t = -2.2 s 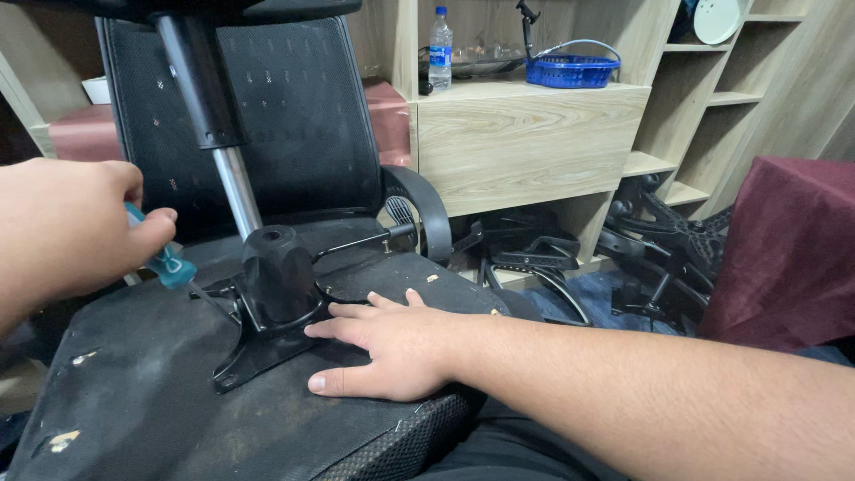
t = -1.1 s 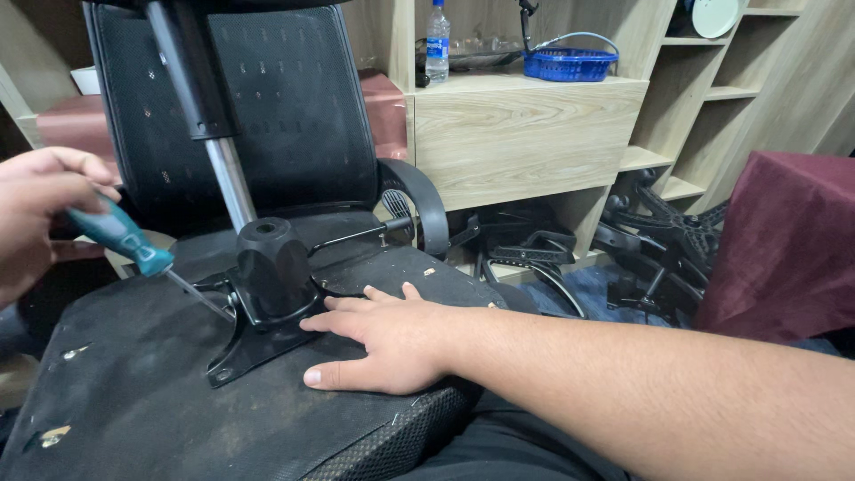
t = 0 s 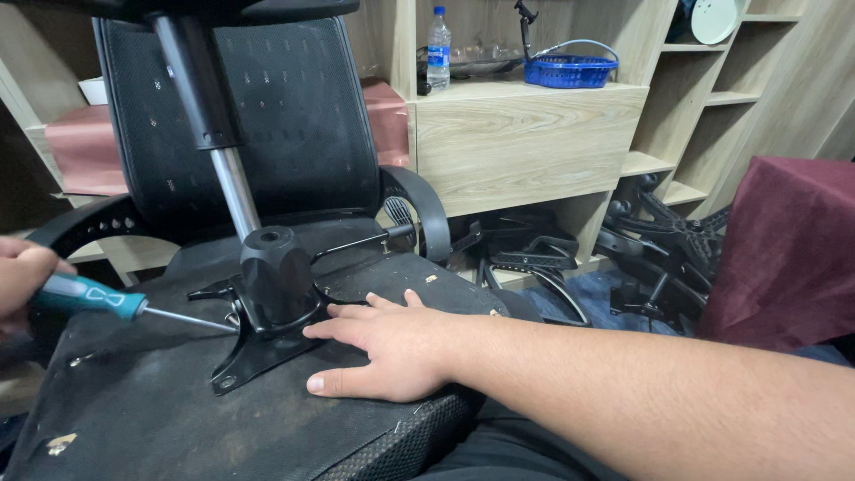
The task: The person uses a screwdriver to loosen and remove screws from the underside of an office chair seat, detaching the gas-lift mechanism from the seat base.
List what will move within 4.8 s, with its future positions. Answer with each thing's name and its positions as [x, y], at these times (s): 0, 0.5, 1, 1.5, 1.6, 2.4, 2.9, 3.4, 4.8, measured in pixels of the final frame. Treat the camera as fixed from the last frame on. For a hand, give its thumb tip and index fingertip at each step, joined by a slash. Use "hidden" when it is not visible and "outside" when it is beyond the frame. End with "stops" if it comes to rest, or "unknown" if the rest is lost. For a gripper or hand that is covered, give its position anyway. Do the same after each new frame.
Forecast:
teal-handled screwdriver: [120, 305] [155, 267] [128, 312] [157, 266] [157, 266] [162, 264] [131, 337] [180, 256] [128, 298]
left hand: [71, 268]/[78, 282] [117, 185]/[144, 237] [90, 253]/[51, 294] [108, 218]/[129, 199] [112, 204]/[128, 206] [125, 218]/[138, 203] [111, 291]/[85, 322] [157, 197]/[176, 193] [103, 246]/[92, 273]

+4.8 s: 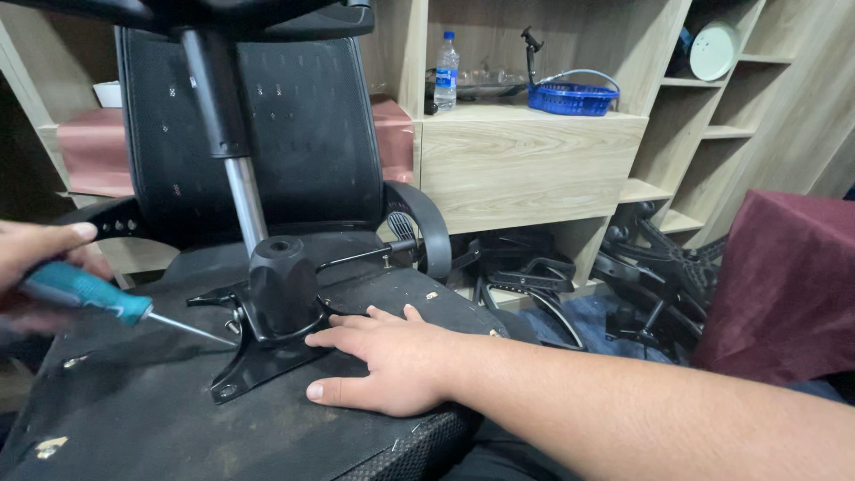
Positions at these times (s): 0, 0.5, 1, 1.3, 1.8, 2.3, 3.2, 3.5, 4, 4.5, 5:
teal-handled screwdriver: [124, 306] [155, 282] [157, 280] [146, 293] [160, 276] [168, 271] [168, 275] [169, 273] [170, 269] [180, 276] [159, 278]
left hand: [102, 253]/[89, 280] [136, 229]/[129, 218] [136, 233]/[131, 222] [132, 221]/[118, 243] [142, 218]/[145, 210] [132, 232]/[154, 208] [166, 205]/[140, 223] [155, 210]/[145, 213] [159, 212]/[150, 209] [168, 154]/[156, 205] [143, 204]/[134, 209]

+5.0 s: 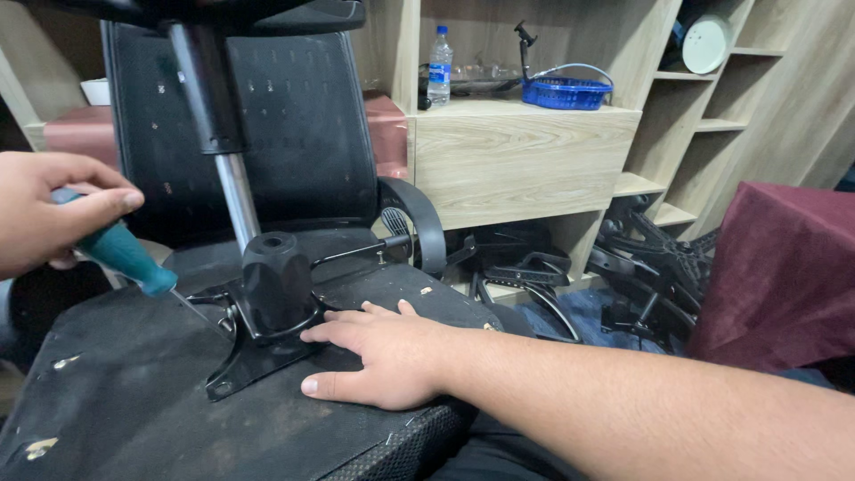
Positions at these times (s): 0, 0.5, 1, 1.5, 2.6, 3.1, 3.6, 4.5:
teal-handled screwdriver: [148, 274] [159, 280] [146, 276] [153, 277] [153, 281] [164, 269] [162, 265] [141, 292]
left hand: [132, 198]/[122, 204] [158, 165]/[166, 207] [133, 216]/[105, 223] [139, 212]/[103, 233] [142, 218]/[111, 238] [139, 242]/[156, 213] [152, 228]/[154, 192] [106, 214]/[111, 217]

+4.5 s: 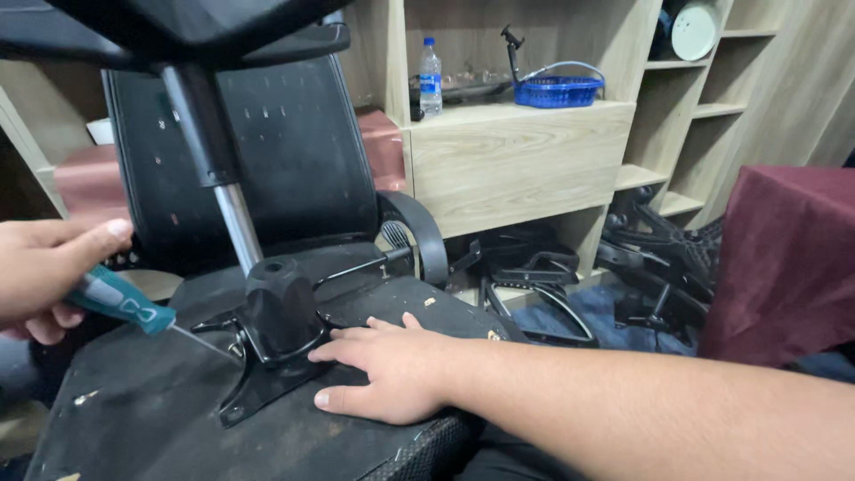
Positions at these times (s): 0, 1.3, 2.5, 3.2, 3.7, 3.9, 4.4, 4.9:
teal-handled screwdriver: [148, 315] [151, 311] [162, 302] [172, 304] [172, 300] [180, 298] [157, 303] [166, 296]
left hand: [113, 241]/[118, 243] [127, 186]/[156, 224] [154, 216]/[150, 243] [188, 276]/[179, 236] [152, 259]/[178, 221] [160, 275]/[192, 226] [149, 265]/[146, 245] [179, 235]/[147, 254]

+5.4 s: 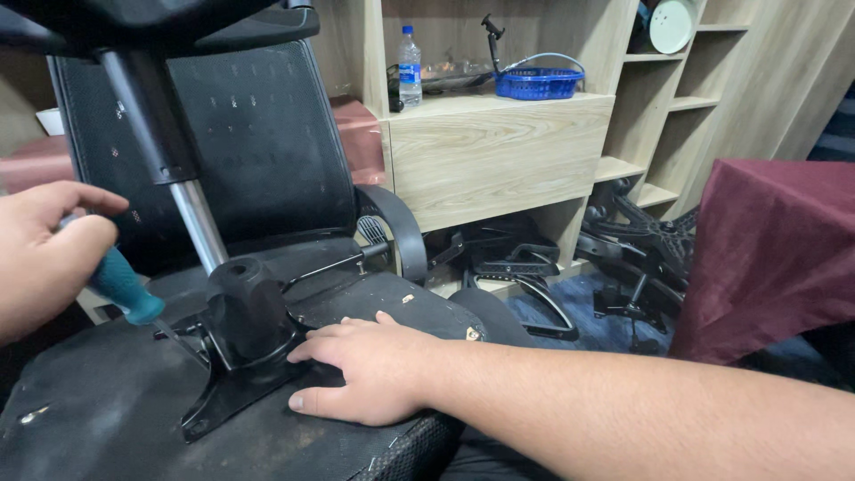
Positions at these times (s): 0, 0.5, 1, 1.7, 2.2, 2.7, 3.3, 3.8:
teal-handled screwdriver: [135, 301] [125, 305] [121, 308] [140, 293] [119, 308] [117, 308] [128, 303] [123, 299]
left hand: [119, 224]/[117, 205] [104, 242]/[91, 221] [105, 236]/[87, 246] [104, 255]/[118, 202] [103, 230]/[85, 253] [104, 237]/[93, 230] [115, 221]/[92, 242] [81, 262]/[87, 232]

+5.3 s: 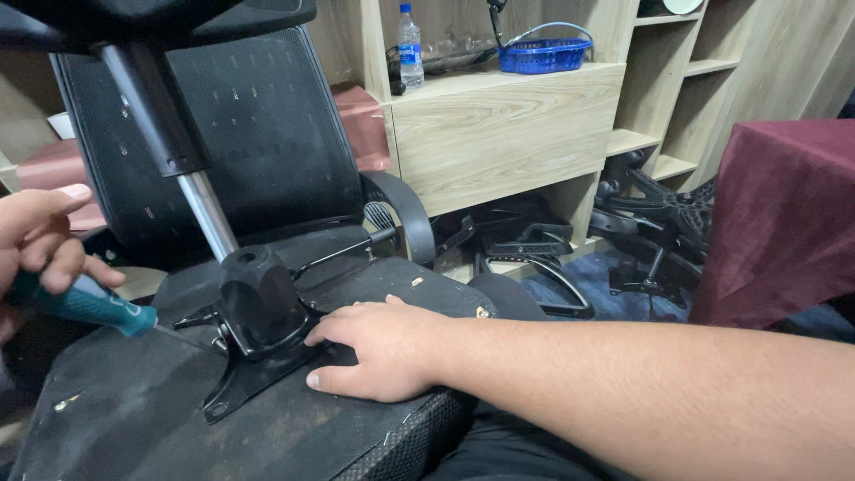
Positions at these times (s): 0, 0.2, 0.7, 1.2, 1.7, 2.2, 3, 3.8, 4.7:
teal-handled screwdriver: [127, 317] [124, 316] [125, 301] [131, 318] [121, 309] [120, 315] [116, 311] [125, 313] [148, 297]
left hand: [86, 221]/[93, 268] [93, 221]/[92, 261] [93, 234]/[81, 237] [87, 227]/[101, 234] [115, 271]/[92, 245] [44, 240]/[76, 248] [79, 257]/[73, 267] [92, 224]/[85, 253] [107, 185]/[127, 218]

